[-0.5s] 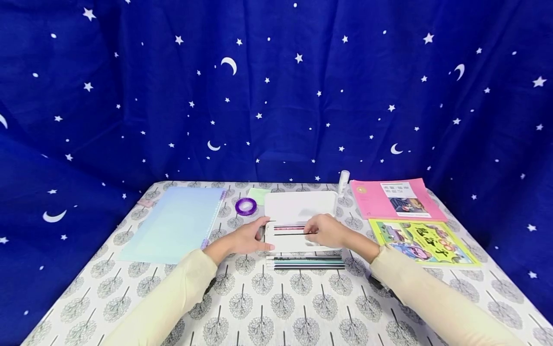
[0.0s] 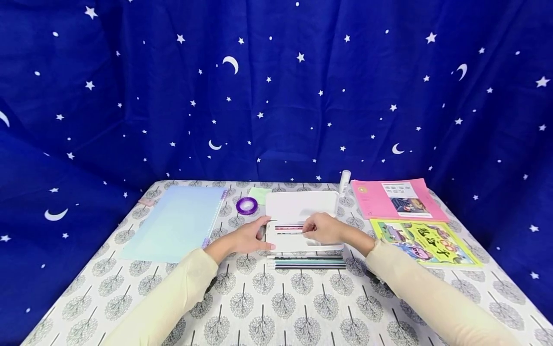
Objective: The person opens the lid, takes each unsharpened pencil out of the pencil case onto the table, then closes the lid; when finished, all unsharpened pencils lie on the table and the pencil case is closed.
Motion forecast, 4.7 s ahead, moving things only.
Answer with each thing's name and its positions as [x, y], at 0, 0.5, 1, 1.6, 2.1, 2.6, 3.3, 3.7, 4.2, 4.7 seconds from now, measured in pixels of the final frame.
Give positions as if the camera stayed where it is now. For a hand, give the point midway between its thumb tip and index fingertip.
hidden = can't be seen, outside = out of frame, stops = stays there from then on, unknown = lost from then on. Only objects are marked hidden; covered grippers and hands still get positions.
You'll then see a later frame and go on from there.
black pencil: [305, 233] [305, 232] [306, 232] [311, 243] [311, 258] [309, 266] [311, 268] stops
right hand: [313, 235] [313, 236] [314, 234] [321, 247] [321, 263] [318, 269] [318, 272] [319, 271] [317, 265] [318, 266]

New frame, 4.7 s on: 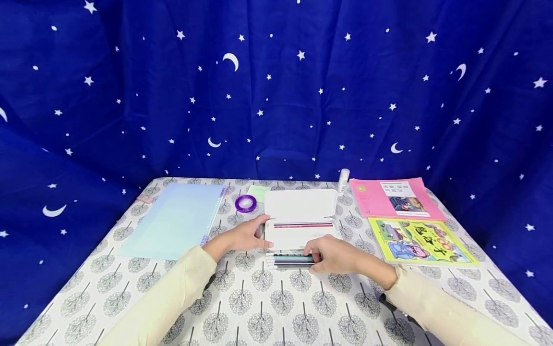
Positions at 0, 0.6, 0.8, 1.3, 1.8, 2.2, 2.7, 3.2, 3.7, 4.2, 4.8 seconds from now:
black pencil with white eraser: [302, 227] [302, 227] [302, 227] [302, 227] [302, 227] [302, 232] [303, 230] [307, 244] [307, 258] [310, 266] [309, 269]
right hand: [316, 263] [314, 247] [313, 236] [312, 236] [311, 236] [310, 234] [315, 234] [320, 248] [321, 263] [321, 270] [320, 272]

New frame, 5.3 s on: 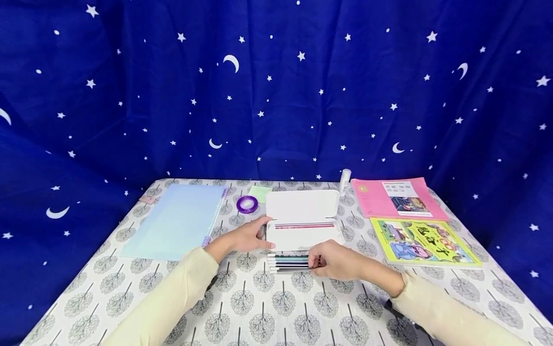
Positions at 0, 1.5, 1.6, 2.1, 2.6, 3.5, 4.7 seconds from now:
red pencil: [304, 227] [304, 227] [304, 227] [304, 227] [303, 231] [303, 232] [308, 240]
right hand: [321, 273] [318, 256] [318, 252] [319, 233] [316, 234] [313, 236] [321, 245]

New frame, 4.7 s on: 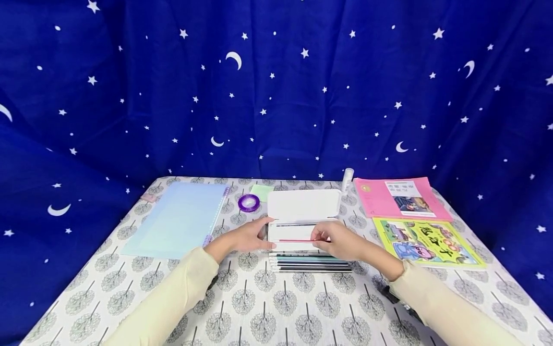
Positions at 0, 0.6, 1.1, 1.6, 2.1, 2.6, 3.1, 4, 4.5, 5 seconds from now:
red pencil: [310, 240] [316, 249] [317, 264] [317, 270] stops
right hand: [323, 245] [329, 253] [328, 268] [327, 273] [331, 276] [331, 274] [333, 275] [314, 234] stops

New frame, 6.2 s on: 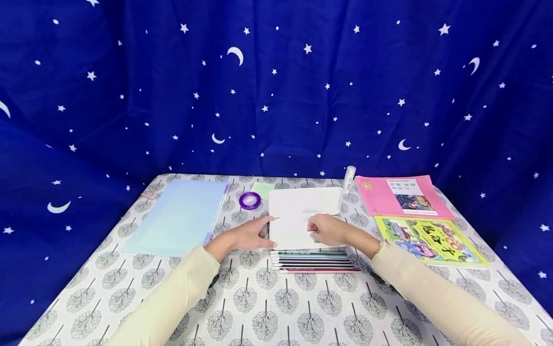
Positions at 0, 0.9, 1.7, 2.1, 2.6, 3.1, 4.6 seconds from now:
dark blue pencil: [308, 231] [308, 229] [311, 232] [312, 240] [314, 250] [318, 261] [319, 274]
right hand: [321, 235] [318, 233] [323, 236] [324, 243] [327, 254] [330, 264] [329, 277]

